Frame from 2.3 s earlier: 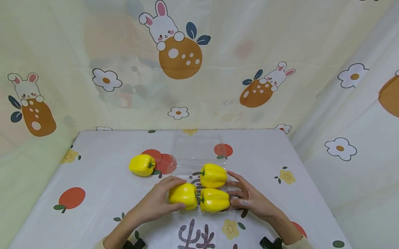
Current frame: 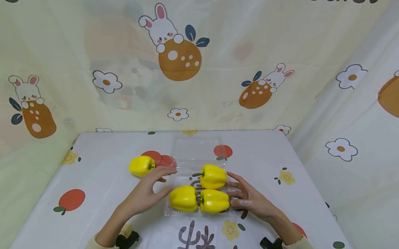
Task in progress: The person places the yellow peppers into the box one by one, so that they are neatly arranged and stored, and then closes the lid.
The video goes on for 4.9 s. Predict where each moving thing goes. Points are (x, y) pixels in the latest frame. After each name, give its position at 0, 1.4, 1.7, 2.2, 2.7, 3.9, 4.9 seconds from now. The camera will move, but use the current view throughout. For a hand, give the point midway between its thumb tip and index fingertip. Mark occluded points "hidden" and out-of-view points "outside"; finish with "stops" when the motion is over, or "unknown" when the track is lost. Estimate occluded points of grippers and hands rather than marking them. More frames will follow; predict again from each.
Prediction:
yellow bell pepper: (142, 166) (142, 166) (142, 166) (142, 167) (142, 166) (143, 164) (156, 163)
left hand: (183, 178) (152, 156) (152, 158) (152, 162) (153, 163) (153, 161) (166, 159)

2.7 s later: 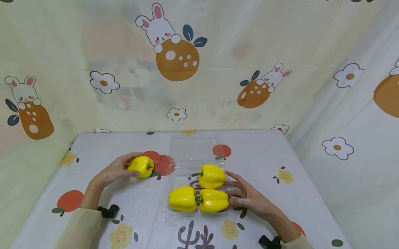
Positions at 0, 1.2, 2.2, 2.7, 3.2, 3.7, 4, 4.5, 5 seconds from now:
yellow bell pepper: (141, 167) (142, 165) (155, 164) (165, 169) (172, 171) (178, 172) (180, 172) (181, 174) (182, 175)
left hand: (151, 163) (152, 161) (165, 159) (174, 164) (183, 167) (190, 168) (192, 169) (194, 170) (194, 172)

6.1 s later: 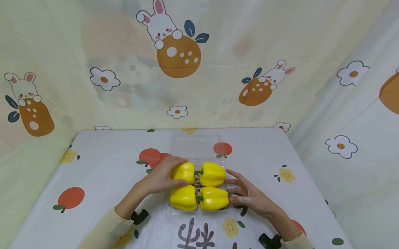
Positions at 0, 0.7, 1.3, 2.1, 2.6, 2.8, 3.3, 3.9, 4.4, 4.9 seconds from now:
left hand: (195, 171) (195, 170) (196, 170) (196, 172) (196, 171) (196, 170) (196, 171) (185, 162) (170, 160) (162, 164)
right hand: (233, 181) (233, 181) (233, 181) (233, 181) (233, 181) (233, 181) (233, 181) (234, 179) (237, 174) (241, 171)

